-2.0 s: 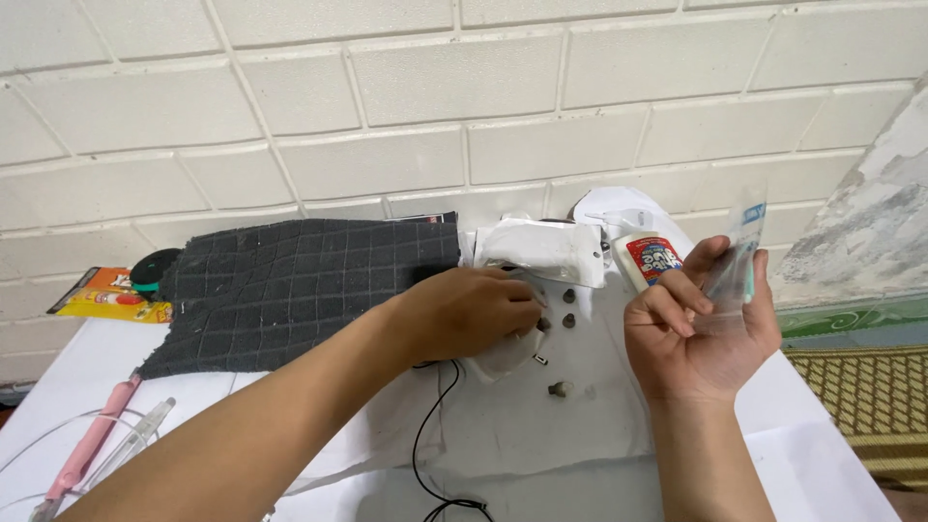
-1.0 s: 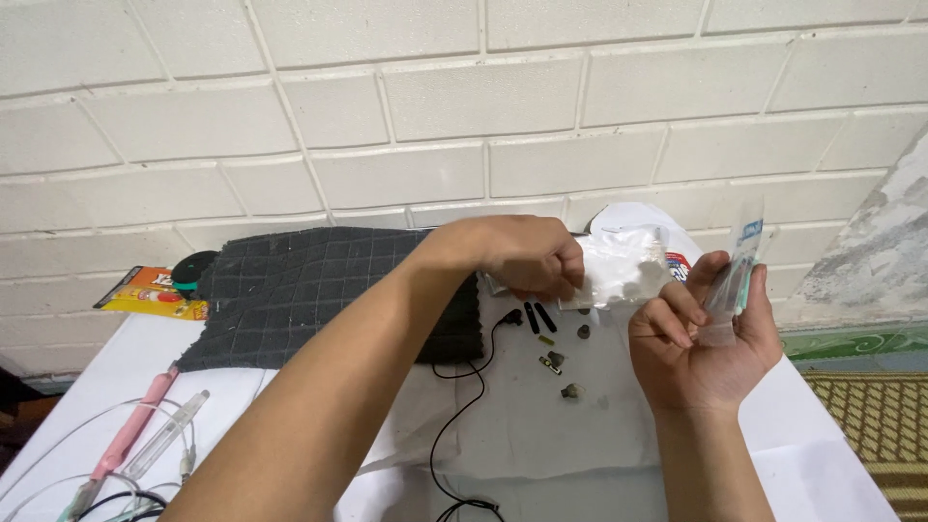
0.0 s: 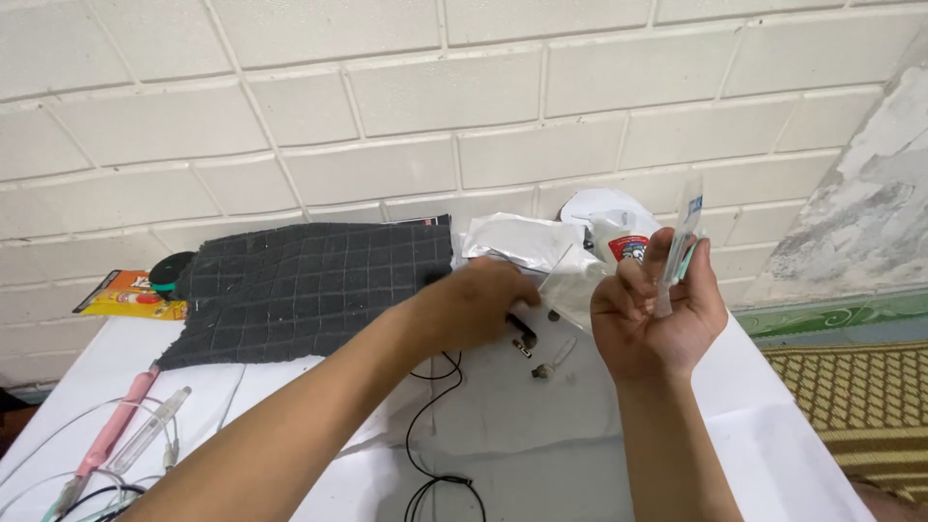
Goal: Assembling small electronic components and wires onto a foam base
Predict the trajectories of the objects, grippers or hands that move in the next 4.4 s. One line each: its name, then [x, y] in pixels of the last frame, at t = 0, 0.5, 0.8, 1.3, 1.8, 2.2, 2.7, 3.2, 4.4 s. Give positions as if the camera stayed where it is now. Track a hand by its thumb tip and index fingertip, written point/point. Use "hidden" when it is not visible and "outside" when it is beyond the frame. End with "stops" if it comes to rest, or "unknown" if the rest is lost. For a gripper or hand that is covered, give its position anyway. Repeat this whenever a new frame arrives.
clear plastic packet with blue label: [680, 244] [678, 243] [666, 241] [660, 244] [657, 247] [654, 246] [545, 264] [513, 276] [110, 388]
white plastic pouch: [576, 287] [576, 287] [576, 287] [576, 287] [576, 287] [576, 287] [576, 287] [576, 287] [606, 353]
short black tube: [522, 328] [522, 328] [522, 328] [522, 328] [516, 318] [521, 308] hidden hidden [494, 330]
left hand: [498, 314]/[534, 309] [525, 297]/[547, 289] [500, 294]/[528, 308] [483, 298]/[525, 316] [514, 325]/[529, 322] [521, 310]/[536, 310] [530, 245]/[519, 242] [493, 304]/[492, 284] [60, 367]/[90, 351]
right hand: [703, 246]/[686, 235] [704, 242]/[682, 234] [686, 233]/[674, 242] [682, 234]/[667, 245] [682, 234]/[663, 243] [681, 234]/[660, 239] [570, 255]/[563, 271] [510, 291]/[506, 292] [623, 340]/[647, 288]

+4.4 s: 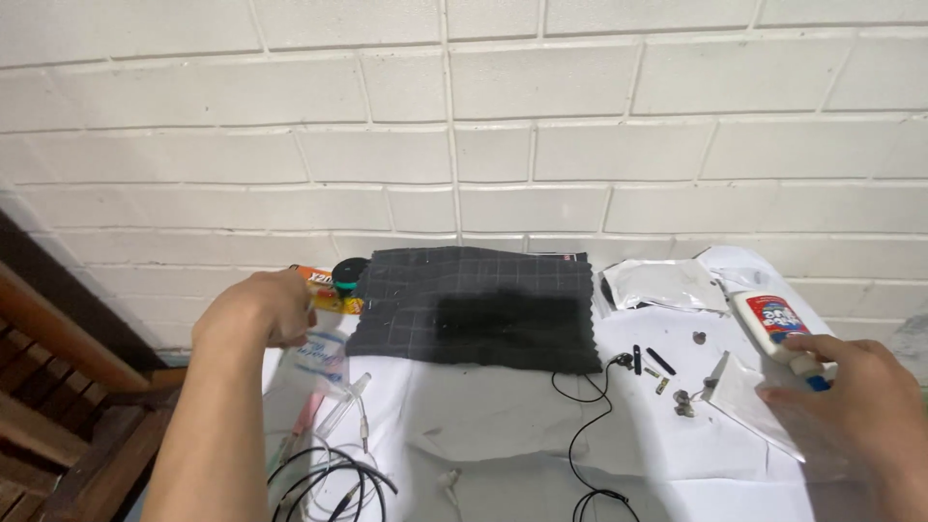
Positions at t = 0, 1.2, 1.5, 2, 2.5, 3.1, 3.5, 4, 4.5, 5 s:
clear plastic packet with blue label: [316, 362] [354, 360] [350, 360] [342, 353] stops
white plastic pouch: [754, 403] [697, 289] [657, 287] stops
thin mint-green strip: hidden [357, 330] [376, 314] [453, 341] [538, 371] [526, 372] [536, 373] [536, 371] [539, 371] [529, 381]
left hand: [291, 339]/[303, 330] [352, 342]/[371, 336] [362, 337]/[379, 333] [514, 383]/[513, 363] [524, 385]/[527, 372] [512, 379]/[521, 370] [511, 375]/[519, 373] [512, 370]/[510, 369] [512, 371]/[516, 373] [551, 430]/[544, 405]
right hand: [761, 393]/[787, 347] [699, 287]/[705, 283] [660, 266]/[656, 210] [522, 376]/[516, 362] [560, 359]/[558, 346] [540, 381]/[539, 364] [558, 367]/[553, 361] [559, 372]/[554, 351] [562, 370]/[562, 351] [561, 373]/[561, 356]

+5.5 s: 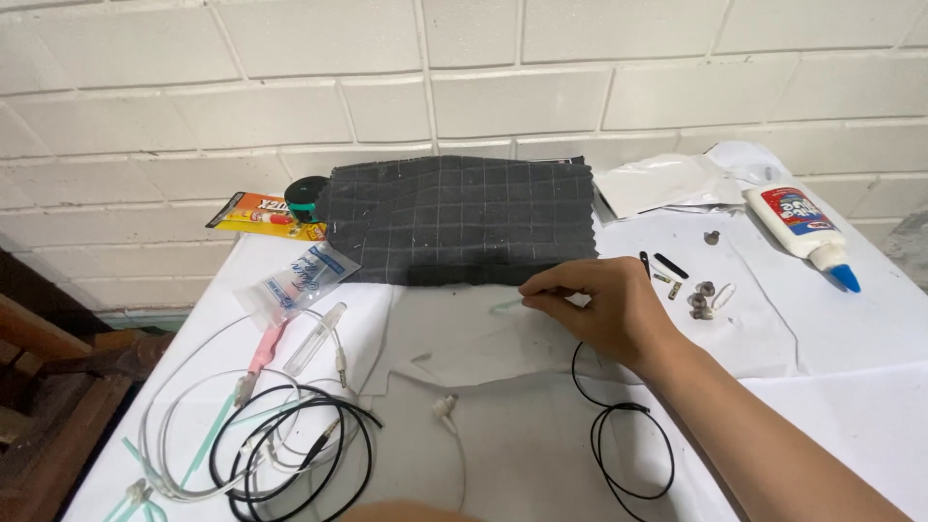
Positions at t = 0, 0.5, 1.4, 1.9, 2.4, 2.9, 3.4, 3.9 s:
thin mint-green strip: [508, 304] [517, 287] [515, 315] [513, 330] [500, 288] [339, 363] [110, 468] outside
right hand: [534, 297]/[522, 286] [541, 284]/[536, 266] [612, 212]/[605, 198] [513, 334]/[500, 313] [532, 292]/[525, 287] [534, 292]/[522, 285] [505, 306]/[485, 281] [526, 290]/[504, 294]

